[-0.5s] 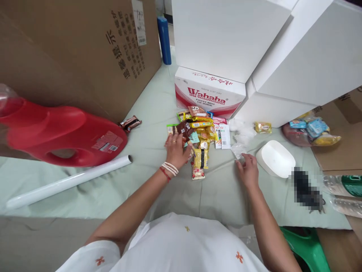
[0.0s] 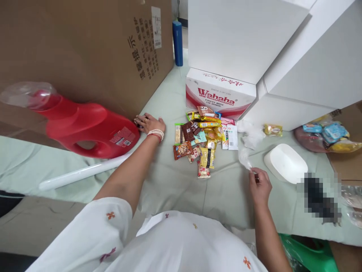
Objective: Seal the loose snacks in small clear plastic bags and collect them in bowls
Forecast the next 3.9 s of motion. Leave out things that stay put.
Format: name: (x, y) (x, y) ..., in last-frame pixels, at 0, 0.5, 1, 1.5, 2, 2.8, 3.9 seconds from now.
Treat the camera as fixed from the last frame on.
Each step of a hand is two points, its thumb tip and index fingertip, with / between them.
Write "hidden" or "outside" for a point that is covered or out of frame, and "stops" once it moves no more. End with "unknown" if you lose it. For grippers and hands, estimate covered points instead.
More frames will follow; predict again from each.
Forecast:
dark brown snack packet with black stripe: (139, 122) (178, 139) stops
clear plastic bag: (245, 159) (243, 175) (223, 178) (217, 176) (210, 178) (227, 173) (213, 201)
left hand: (163, 114)/(145, 113) (214, 172)/(212, 172) (226, 186)/(217, 185) (215, 173)/(211, 173) (193, 155)/(192, 150) (221, 176)/(217, 177) (201, 197)/(211, 197)
right hand: (252, 172)/(250, 171) (249, 179)/(249, 182) (228, 182)/(225, 181) (221, 180)/(219, 182) (247, 194)/(244, 194) (215, 179)/(213, 178) (225, 186)/(225, 187)

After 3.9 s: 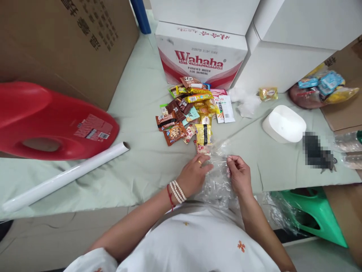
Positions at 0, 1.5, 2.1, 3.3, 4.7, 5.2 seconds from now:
clear plastic bag: (218, 174) (243, 163) (253, 163) (235, 165) (232, 177) (219, 174)
left hand: (205, 174)/(215, 172) (216, 185)/(215, 182) (237, 188)/(242, 182) (223, 173)/(236, 162) (215, 172)/(213, 175) (214, 168)/(211, 171)
right hand: (228, 158)/(227, 159) (243, 185)/(243, 180) (267, 184)/(266, 181) (241, 167)/(240, 167) (249, 195)/(246, 186) (228, 173)/(224, 178)

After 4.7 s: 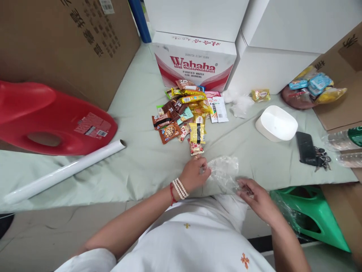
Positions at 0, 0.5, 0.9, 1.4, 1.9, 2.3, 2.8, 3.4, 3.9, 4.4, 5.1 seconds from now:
yellow snack packet with black stripe: (197, 133) (197, 133) (197, 133) (197, 133) (197, 133) (196, 132) (175, 133) (163, 143) (211, 161) hidden hidden
orange-brown snack packet: (170, 132) (170, 132) (170, 132) (170, 132) (170, 132) (170, 132) (170, 132) (164, 140) (211, 155) (209, 168) (212, 163)
clear plastic bag: (223, 174) (210, 170) (205, 161) (226, 169) (222, 168) (213, 173) stops
left hand: (207, 169)/(204, 172) (204, 164)/(202, 168) (171, 155)/(171, 162) (202, 169)/(205, 163) (200, 185)/(204, 167) (203, 189)/(207, 169) (201, 188)/(205, 169) (201, 187)/(205, 170) (191, 178)/(196, 158) (193, 175)/(195, 163) (180, 175)/(192, 169)
right hand: (240, 192)/(238, 184) (218, 169)/(216, 175) (237, 158)/(236, 162) (253, 157)/(252, 158) (239, 189)/(232, 189) (195, 132)/(203, 129) (181, 137)/(181, 135) (168, 147)/(165, 137) (218, 160)/(211, 151) (212, 173)/(201, 162) (213, 168)/(205, 155)

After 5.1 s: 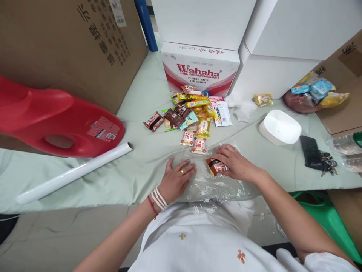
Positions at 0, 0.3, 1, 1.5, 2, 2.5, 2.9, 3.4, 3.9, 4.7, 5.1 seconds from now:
orange-brown snack packet: (217, 166) (217, 167) (217, 166) (218, 165) (217, 164) (217, 160) (218, 160) (209, 161) (207, 159) (208, 158) (222, 145)
clear plastic bag: (218, 177) (214, 175) (212, 160) (210, 160) (208, 162) (210, 160) (214, 159) (204, 159) (198, 160) (209, 155) (225, 142)
left hand: (185, 177)/(197, 172) (184, 208)/(202, 200) (184, 159)/(182, 159) (209, 179)/(215, 169) (205, 176)/(212, 172) (217, 169)/(224, 166) (214, 169)/(222, 165) (205, 173)/(217, 168) (190, 171)/(187, 175) (204, 165)/(212, 155) (190, 157)/(190, 144)
right hand: (217, 170)/(209, 158) (221, 182)/(215, 158) (239, 156)/(236, 156) (214, 145)/(211, 143) (224, 173)/(212, 170) (230, 171)/(219, 168) (227, 154)/(229, 154) (214, 164)/(209, 166) (208, 172)/(202, 165) (213, 170)/(206, 157) (236, 150)/(229, 143)

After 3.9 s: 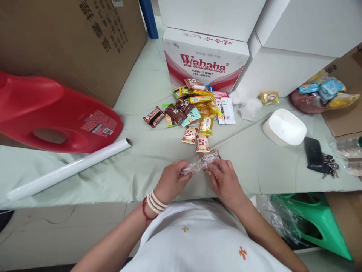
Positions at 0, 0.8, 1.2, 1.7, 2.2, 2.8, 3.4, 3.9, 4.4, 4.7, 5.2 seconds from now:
yellow snack packet with black stripe: hidden hidden (227, 147) (275, 127) stops
orange-brown snack packet: (210, 159) (211, 158) (226, 144) hidden hidden hidden hidden hidden hidden hidden hidden
clear plastic bag: (203, 161) (211, 157) (228, 145) (275, 127) stops
clear plastic bag: hidden hidden hidden hidden (248, 114) (240, 130) (244, 135) (229, 158) (218, 154) (220, 151) (223, 161)
small bunch of folded clear bags: hidden (250, 111) (250, 111) (250, 111) (246, 111) (230, 131) stops
left hand: (193, 171)/(189, 175) (207, 165)/(216, 155) (193, 157)/(194, 143) (177, 170)/(177, 166) (177, 173)/(180, 170) (203, 155)/(207, 155) (212, 160)/(212, 160) (230, 153)/(225, 162) (217, 158)/(215, 161) (220, 153)/(217, 157) (209, 154)/(203, 157)
right hand: (211, 173)/(206, 165) (216, 170)/(210, 157) (241, 151)/(234, 144) (277, 125)/(277, 127) (252, 117)/(252, 115) (253, 135)/(255, 130) (246, 138)/(244, 140) (231, 158)/(227, 155) (220, 154)/(219, 154) (222, 158)/(220, 156) (238, 151)/(238, 156)

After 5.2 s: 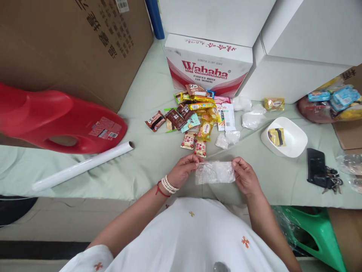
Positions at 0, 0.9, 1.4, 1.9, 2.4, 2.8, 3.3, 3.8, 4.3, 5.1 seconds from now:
clear plastic bag: (215, 172) (192, 171) (196, 165) (198, 165) (200, 168) (208, 176) (204, 173) (209, 179) (210, 172) (201, 169)
left hand: (202, 164)/(198, 165) (186, 160)/(183, 163) (171, 152)/(167, 155) (171, 160)/(171, 153) (193, 169)/(200, 168) (187, 177)/(197, 174) (181, 172)/(193, 167) (210, 167)/(207, 168) (212, 163)/(210, 167) (164, 159)/(162, 161)
right hand: (231, 163)/(232, 166) (212, 169)/(212, 162) (228, 168)/(229, 170) (227, 169)/(225, 169) (234, 188)/(227, 183) (211, 159)/(210, 162) (208, 159)/(210, 160) (212, 164)/(211, 158) (212, 167)/(212, 154) (239, 162)/(241, 157)

